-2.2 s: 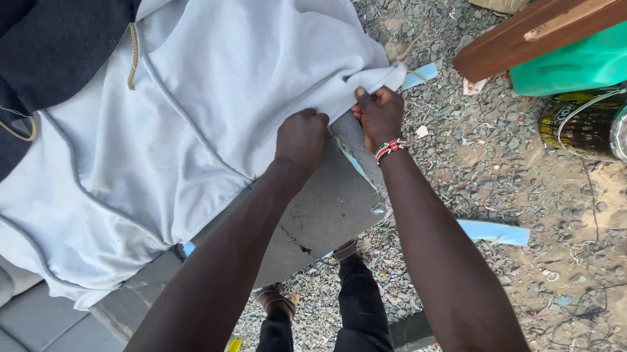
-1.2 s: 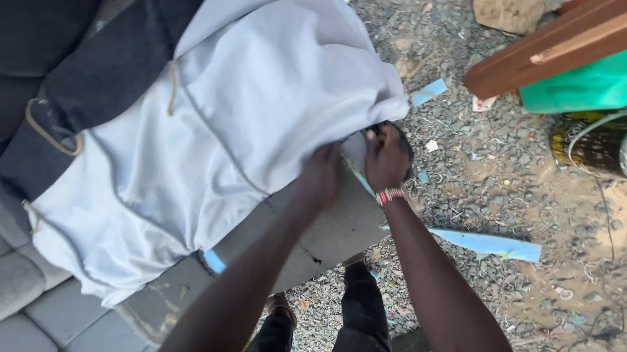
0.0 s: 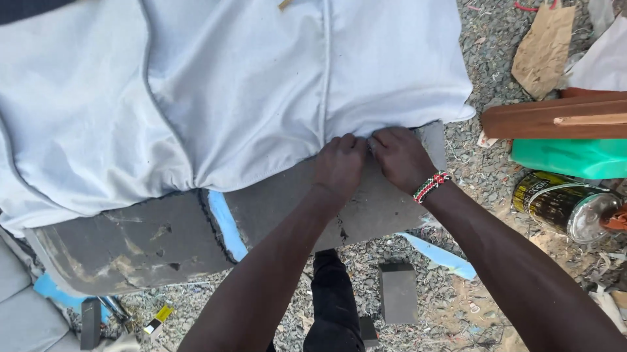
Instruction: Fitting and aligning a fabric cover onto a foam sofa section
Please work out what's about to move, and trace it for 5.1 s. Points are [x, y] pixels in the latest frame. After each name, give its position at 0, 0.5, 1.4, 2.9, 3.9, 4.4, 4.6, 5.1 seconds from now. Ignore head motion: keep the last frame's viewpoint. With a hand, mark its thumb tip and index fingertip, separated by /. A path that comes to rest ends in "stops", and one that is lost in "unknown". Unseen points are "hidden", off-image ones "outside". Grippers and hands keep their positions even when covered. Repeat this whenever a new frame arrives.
white and dark grey fabric sofa cover: [186, 68] [186, 51] [183, 55] [182, 62] [187, 107] [194, 89] [202, 91] [190, 90]
left hand: [362, 153]/[359, 148] [369, 159]/[360, 157] [361, 166]/[357, 159] [344, 129]/[343, 115] [262, 174]/[259, 174] [262, 161]/[266, 163] [266, 156]/[271, 162] [230, 176]/[227, 172]
right hand: [372, 149]/[372, 145] [375, 159]/[375, 160] [371, 169]/[365, 158] [377, 174]/[363, 152] [278, 175]/[280, 172] [286, 161]/[291, 164] stops

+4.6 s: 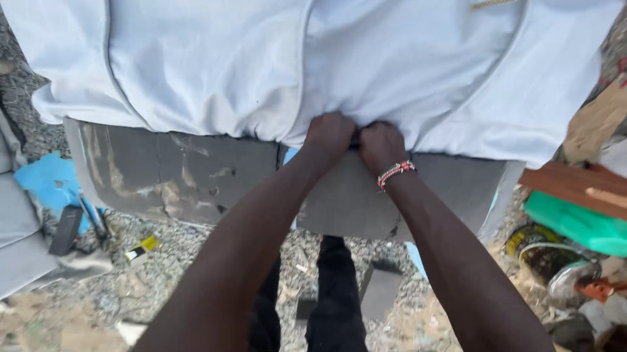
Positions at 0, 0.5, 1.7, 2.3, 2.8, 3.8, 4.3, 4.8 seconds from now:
white and dark grey fabric sofa cover: [309, 49] [307, 44] [311, 42] [312, 53] [306, 30] [271, 126] [293, 135] [293, 154]
left hand: [345, 137]/[343, 144] [314, 147]/[310, 141] [296, 146]/[286, 115] [291, 142]/[287, 115] [234, 68]/[221, 48] [110, 145]/[49, 64] [98, 292]/[109, 285] [198, 244]/[191, 226]
right hand: [363, 149]/[366, 153] [365, 148]/[366, 149] [314, 145]/[329, 140] [317, 148]/[321, 142] [402, 59]/[448, 16] [445, 179]/[486, 133] unknown

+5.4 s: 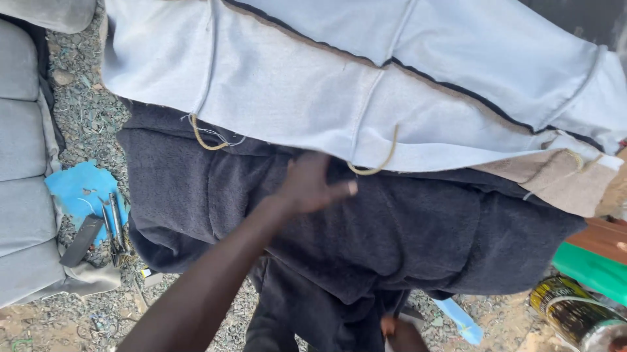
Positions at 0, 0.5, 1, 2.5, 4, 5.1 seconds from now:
white and dark grey fabric sofa cover: [348, 156] [374, 128] [357, 213] [383, 176] [378, 157] [426, 151]
left hand: [348, 185]/[339, 147] [236, 129]/[230, 134] [227, 279]/[182, 248] [314, 80]/[314, 70] [502, 74]/[508, 59] [502, 60]/[503, 50]
right hand: [384, 323]/[388, 328] [512, 186]/[516, 171] unknown

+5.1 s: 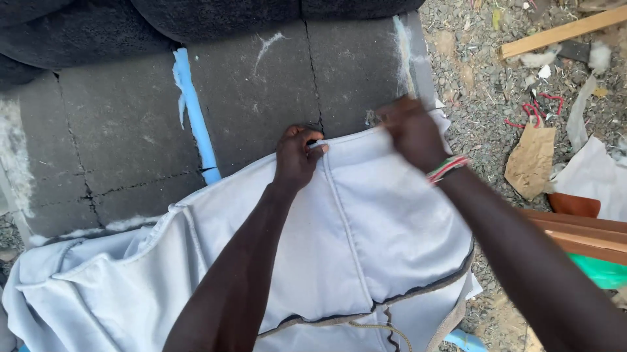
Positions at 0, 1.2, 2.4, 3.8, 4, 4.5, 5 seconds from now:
white and dark grey fabric sofa cover: [284, 254] [238, 261] [246, 244] [301, 228] [326, 227] [331, 223] [268, 244]
left hand: [325, 147]/[322, 137] [313, 129]/[313, 131] [351, 158]/[354, 143] [368, 174]/[351, 139] [368, 175]/[351, 139] [366, 178]/[351, 140] [373, 190]/[361, 145]
right hand: [388, 114]/[383, 116] [408, 138]/[421, 145] [371, 150]/[368, 139] [439, 113]/[437, 107] [449, 138]/[447, 135] [426, 133]/[428, 145] [444, 138]/[443, 131]

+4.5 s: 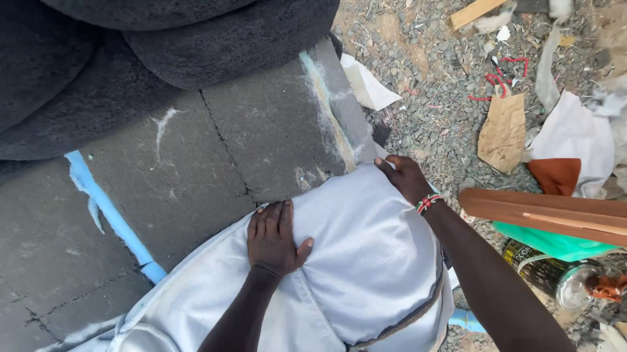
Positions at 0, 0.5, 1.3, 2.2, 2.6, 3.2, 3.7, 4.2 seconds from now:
white and dark grey fabric sofa cover: [289, 293] [236, 317] outside [200, 346] [210, 334] outside [207, 348] [217, 351]
left hand: [313, 242]/[290, 203] [326, 247]/[303, 203] [136, 323]/[142, 307] [158, 257]/[152, 253] [151, 226]/[154, 229] [192, 261]/[194, 257] [223, 251]/[221, 238] [230, 243]/[229, 226]
right hand: [377, 159]/[383, 169] [400, 153]/[399, 144] [245, 228]/[272, 209] [250, 227]/[269, 204] [247, 226]/[271, 201] [238, 247]/[222, 233] [252, 236]/[235, 220] [252, 243]/[245, 223]

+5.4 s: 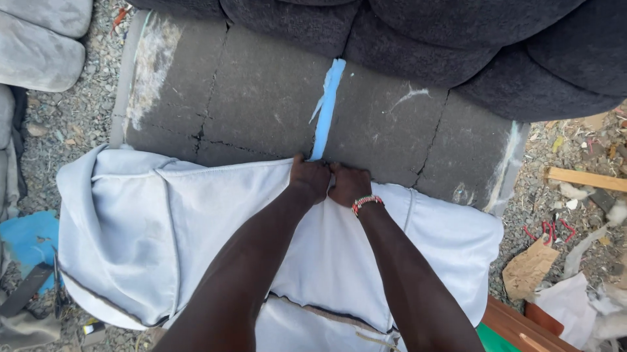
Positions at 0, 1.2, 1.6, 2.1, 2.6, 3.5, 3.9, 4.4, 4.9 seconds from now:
left hand: [323, 187]/[324, 179] [313, 209]/[328, 173] [318, 203]/[327, 175] [317, 215]/[326, 175] [317, 210]/[324, 185] [318, 210]/[323, 184] [307, 187]/[306, 182] [312, 163]/[314, 160] [302, 167]/[296, 163]
right hand: [332, 192]/[331, 173] [343, 216]/[340, 178] [344, 196]/[340, 188] [334, 198]/[335, 178] [336, 205]/[333, 188] [339, 203]/[327, 182] [344, 193]/[346, 186] [325, 189]/[321, 180] [319, 198]/[308, 178]

